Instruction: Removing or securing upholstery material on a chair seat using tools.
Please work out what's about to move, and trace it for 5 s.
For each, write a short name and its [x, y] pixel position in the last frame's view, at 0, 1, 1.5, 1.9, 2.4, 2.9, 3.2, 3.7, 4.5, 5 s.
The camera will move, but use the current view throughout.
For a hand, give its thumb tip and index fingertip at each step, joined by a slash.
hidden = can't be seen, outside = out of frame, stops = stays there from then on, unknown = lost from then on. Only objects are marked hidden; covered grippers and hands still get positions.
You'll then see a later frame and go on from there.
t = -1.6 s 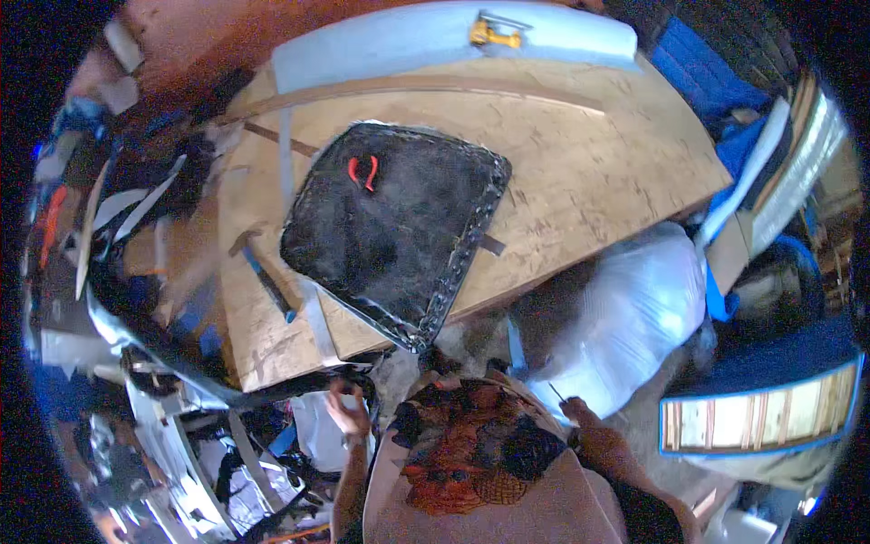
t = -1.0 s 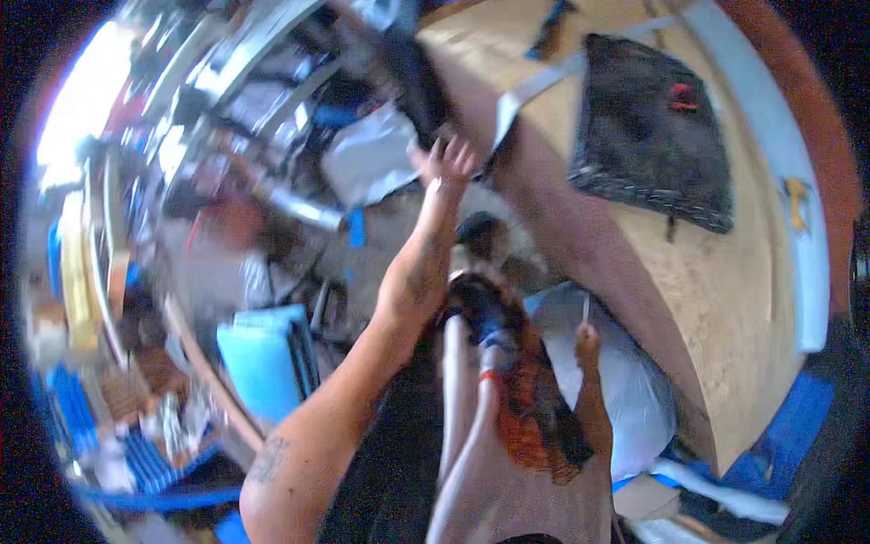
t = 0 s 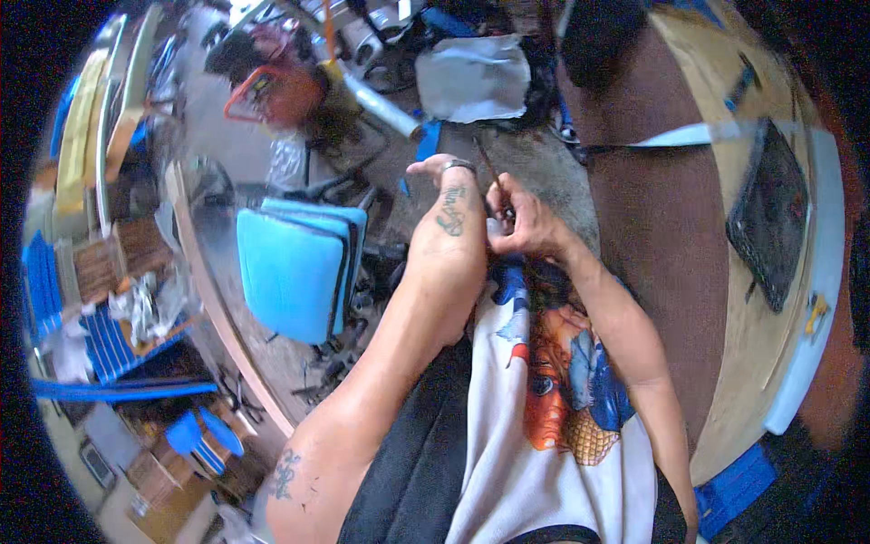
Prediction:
black upholstered chair seat: [767, 218] [767, 218] [767, 218] [767, 218] [767, 218] [767, 218] [740, 210] [723, 205] [721, 205] [709, 229]
screwdriver: [496, 181] [470, 199] [490, 206] [597, 205] [657, 351] [681, 325] [707, 274] [713, 276] [724, 274] [719, 290]
left hand: [484, 184]/[498, 216] [395, 169]/[419, 156] [473, 172]/[478, 151] [511, 99]/[511, 115] [714, 231]/[698, 228] [766, 227]/[768, 217] [772, 150]/[775, 137] [770, 152]/[778, 124] [774, 157]/[782, 142] [805, 164]/[812, 151]
right hand: [487, 240]/[499, 206] [456, 250]/[466, 210] [486, 250]/[492, 212] [574, 219]/[590, 217] [651, 350]/[647, 344] [670, 330]/[681, 323] [681, 297]/[712, 284] [697, 299]/[718, 283] [706, 282]/[730, 281] [714, 252]/[725, 261]

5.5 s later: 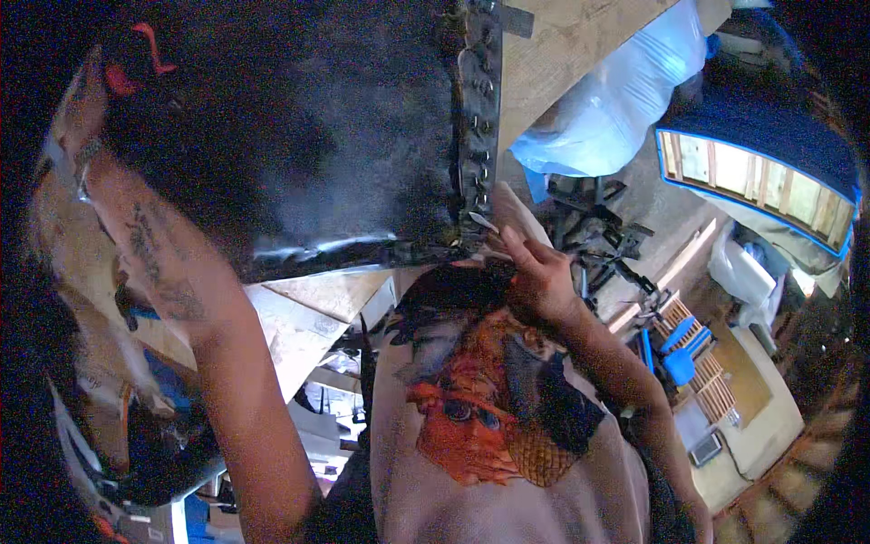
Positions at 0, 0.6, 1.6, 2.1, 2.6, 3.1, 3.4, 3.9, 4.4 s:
black upholstered chair seat: [306, 125] [278, 119] [284, 121] [295, 105] [266, 79] [251, 102] [239, 113] [265, 102] [269, 97]
screwdriver: [498, 233] [498, 243] [505, 238] [490, 226] [502, 225] [501, 234] [477, 214] [493, 239] [501, 236]
right hand: [507, 283]/[505, 232] [529, 296]/[512, 244] [542, 285]/[514, 240] [506, 265]/[497, 224] [530, 257]/[520, 220] [527, 290]/[514, 234] [496, 253]/[486, 209] [528, 269]/[507, 239] [542, 285]/[515, 241]

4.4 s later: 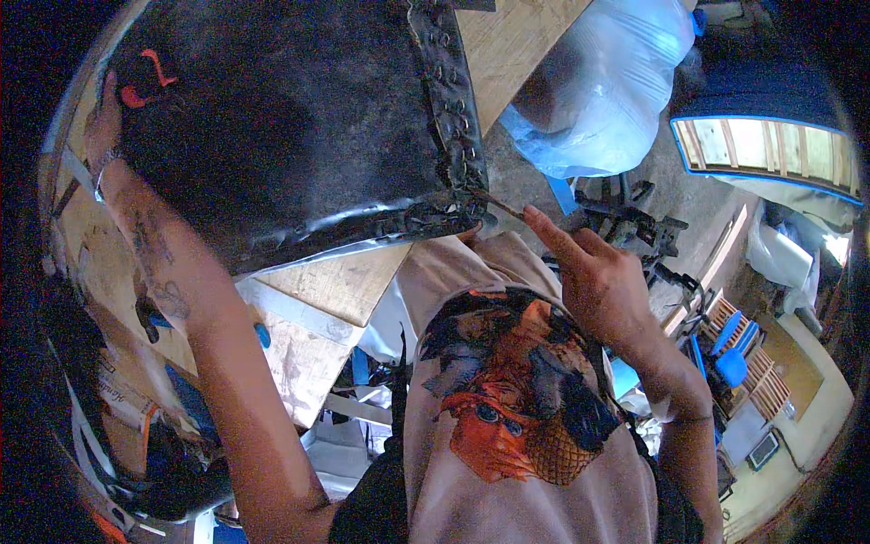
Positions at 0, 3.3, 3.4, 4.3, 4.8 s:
black upholstered chair seat: [288, 120] [364, 91] [354, 95] [270, 131] [265, 133]
screwdriver: [518, 214] [542, 189] [497, 211] [493, 229] [462, 227]
left hand: [111, 78]/[98, 94] outside/[198, 5] unknown
right hand: [572, 265]/[532, 215] [573, 238]/[542, 189] [558, 246]/[516, 201] [545, 266]/[504, 226] [463, 251]/[453, 214]

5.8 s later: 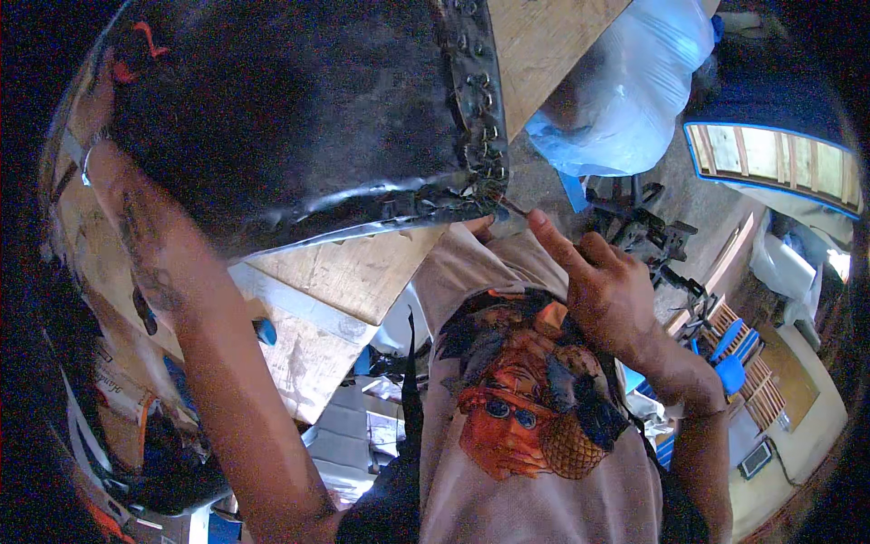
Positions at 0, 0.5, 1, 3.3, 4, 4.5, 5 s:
black upholstered chair seat: [296, 102] hidden hidden hidden hidden [305, 98] [251, 110]
screwdriver: [523, 214] [521, 204] [503, 213] [522, 176] [533, 185] [509, 177] [549, 174]
right hand: [563, 289]/[533, 217] [523, 247]/[511, 204] [516, 254]/[506, 202] [577, 227]/[537, 176] [568, 224]/[540, 183] [480, 195]/[473, 163] [588, 183]/[559, 150]

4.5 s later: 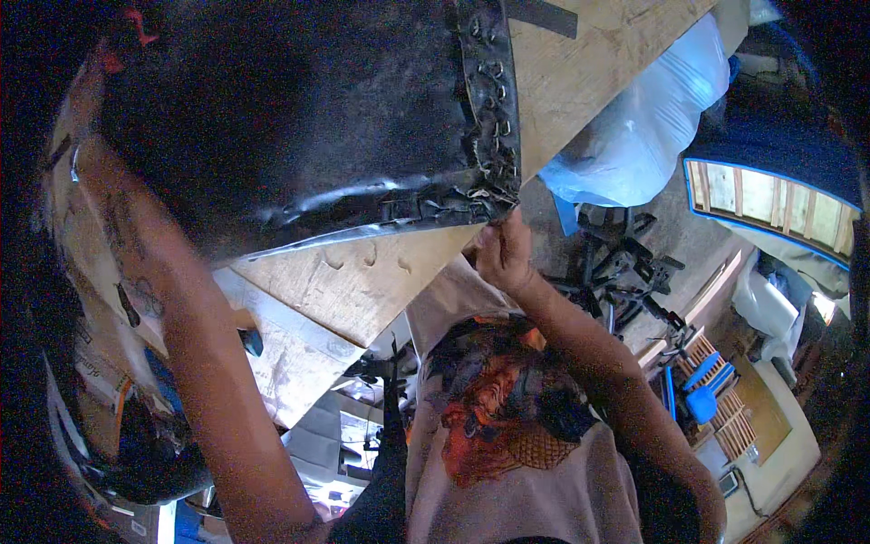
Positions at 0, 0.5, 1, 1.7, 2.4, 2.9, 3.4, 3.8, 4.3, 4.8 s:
black upholstered chair seat: [306, 98] [249, 107] [305, 82] [312, 97] [295, 107] [298, 101] [310, 104] [304, 100] [313, 90] [306, 100]
screwdriver: [511, 214] [555, 221] [591, 190] [614, 192] [551, 153] [586, 161] [576, 146] [587, 178] [614, 181] [570, 173]
right hand: [479, 228]/[476, 195] [593, 235]/[568, 196] [609, 245]/[606, 199] [648, 258]/[629, 197] [569, 183]/[561, 156] [616, 208]/[605, 162] [569, 169]/[580, 130] [611, 230]/[602, 185] [657, 254]/[632, 190] [598, 217]/[590, 176]

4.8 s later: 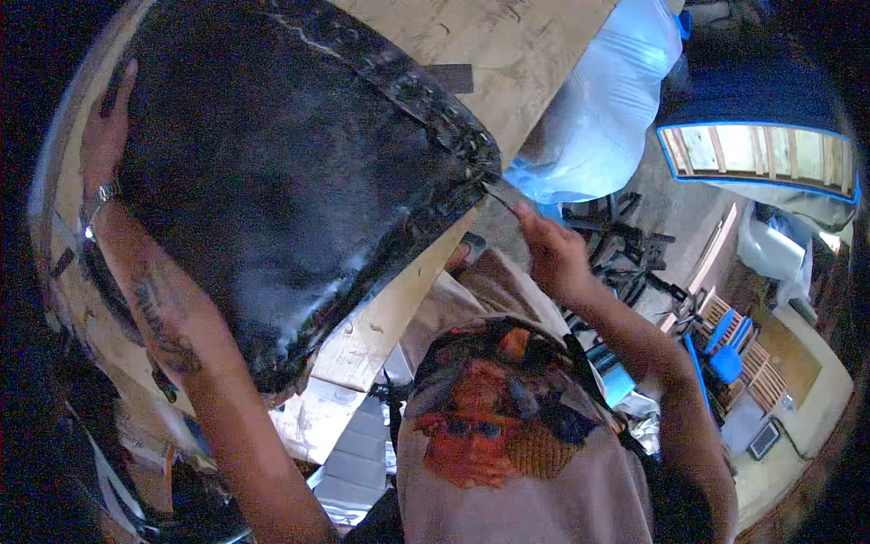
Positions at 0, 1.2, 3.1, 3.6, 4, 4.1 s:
black upholstered chair seat: [279, 180] [262, 178] hidden hidden [195, 242] [288, 187]
screwdriver: [510, 205] [499, 194] [524, 232] [501, 235] [461, 240] [463, 234]
left hand: [140, 81]/[116, 73] [127, 92]/[107, 75] unknown
right hand: [547, 238]/[526, 206] [521, 222]/[508, 187] [603, 295]/[545, 242] [512, 254]/[504, 229] [478, 237]/[473, 222] [467, 212]/[468, 195]

